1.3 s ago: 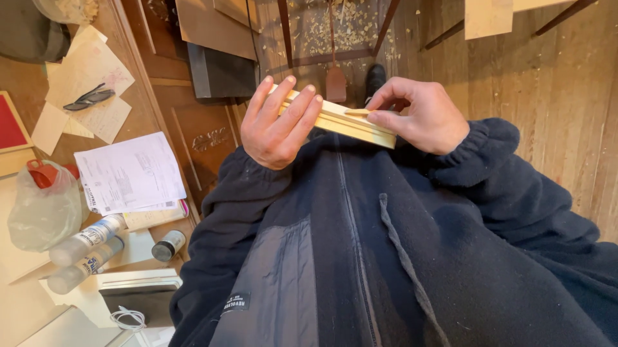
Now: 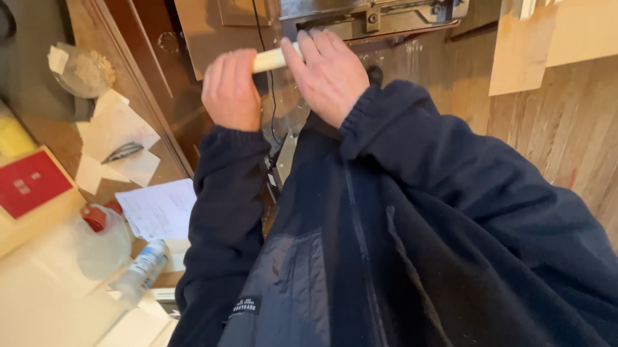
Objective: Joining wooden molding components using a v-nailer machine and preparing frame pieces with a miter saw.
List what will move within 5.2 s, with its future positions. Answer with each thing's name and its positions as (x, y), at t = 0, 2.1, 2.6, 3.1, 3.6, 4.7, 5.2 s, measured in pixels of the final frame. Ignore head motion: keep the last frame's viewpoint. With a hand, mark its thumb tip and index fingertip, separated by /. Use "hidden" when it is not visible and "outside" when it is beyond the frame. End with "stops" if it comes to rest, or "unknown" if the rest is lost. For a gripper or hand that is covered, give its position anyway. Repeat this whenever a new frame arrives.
short pale wooden molding piece: (280, 58) (281, 17) (307, 5) (310, 8) (314, 12) (317, 9) (319, 9)
right hand: (303, 71)/(290, 37) (305, 23)/(286, 12) (306, 29)/outside (315, 30)/outside (311, 39)/outside (316, 51)/outside (316, 51)/outside

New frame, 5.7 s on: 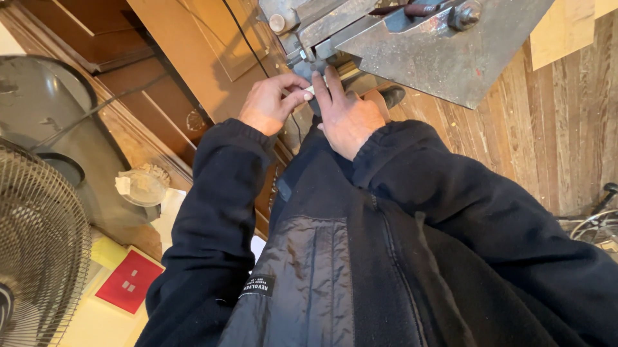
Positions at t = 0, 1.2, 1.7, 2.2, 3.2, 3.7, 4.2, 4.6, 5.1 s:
short pale wooden molding piece: (313, 89) (323, 85) (318, 88) (311, 89) (292, 72) (300, 76) (308, 79) stops
left hand: (309, 94)/(306, 87) (309, 96)/(310, 83) (308, 96)/(308, 84) (306, 95)/(306, 83) (298, 147)/(277, 126) (310, 159)/(295, 142) (277, 95)/(272, 81) (290, 91)/(290, 85) (296, 86)/(292, 84)
right hand: (322, 128)/(320, 74) (327, 118)/(333, 68) (323, 137)/(319, 78) (318, 136)/(317, 78) (322, 110)/(318, 53) (326, 85)/(329, 38) (329, 114)/(326, 57) (320, 121)/(317, 68) (326, 112)/(322, 61)

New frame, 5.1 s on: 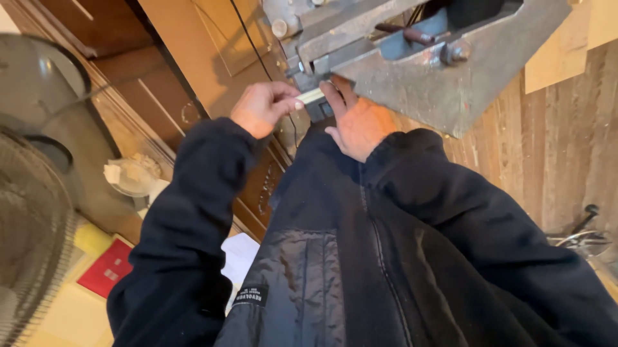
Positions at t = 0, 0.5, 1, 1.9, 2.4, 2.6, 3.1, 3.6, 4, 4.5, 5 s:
short pale wooden molding piece: (314, 95) (316, 91) (319, 92) (325, 93) (322, 93) (322, 93) (323, 95) (324, 90) (313, 93) (233, 153) (332, 178)
left hand: (298, 105)/(294, 100) (298, 104)/(295, 98) (301, 103)/(299, 96) (292, 107)/(292, 100) (292, 107)/(292, 100) (293, 107)/(293, 101) (293, 107)/(294, 100) (295, 103)/(294, 98) (265, 114)/(268, 110) (240, 194)/(264, 181) (328, 214)/(342, 200)
right hand: (328, 132)/(327, 81) (332, 125)/(331, 82) (334, 125)/(339, 77) (338, 127)/(337, 80) (339, 128)/(339, 79) (339, 129)/(340, 79) (339, 129)/(339, 80) (338, 127)/(340, 77) (349, 108)/(337, 75) (346, 119)/(342, 113) (362, 210)/(358, 203)

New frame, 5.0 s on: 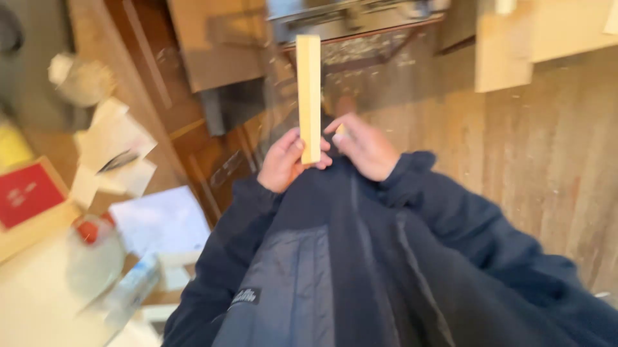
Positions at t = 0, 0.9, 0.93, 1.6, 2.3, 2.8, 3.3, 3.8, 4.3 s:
short pale wooden molding piece: (309, 98) (315, 129) (315, 127) (352, 121) (434, 106) (423, 101) (417, 89) (406, 89) (409, 87)
small thin wooden shim: (340, 130) outside outside outside hidden hidden hidden hidden hidden
pale wooden strip: hidden outside outside (513, 122) outside stops
left hand: (296, 138)/(314, 132) (334, 157)/(337, 149) (334, 155)/(337, 149) (367, 138)/(365, 134) (450, 127)/(455, 124) (434, 123)/(439, 121) (423, 113)/(429, 112) (413, 114)/(418, 112) (415, 111)/(420, 110)
right hand: (335, 134)/(331, 130) (517, 7)/(531, 21) outside/(536, 10) (488, 127)/(505, 138) (515, 13)/(524, 4) outside outside outside outside

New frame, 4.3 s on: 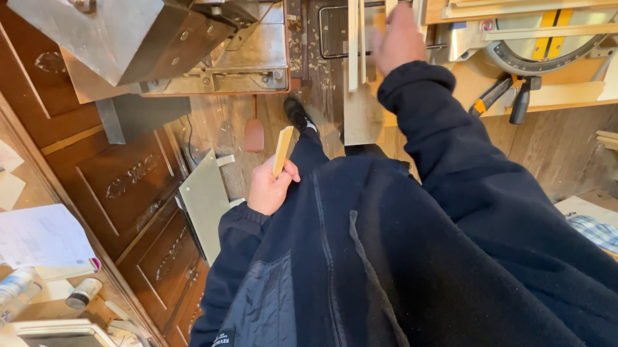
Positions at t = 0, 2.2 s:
short pale wooden molding piece: (283, 151) (413, 124)
left hand: (288, 172)/(291, 173) (426, 154)/(433, 152)

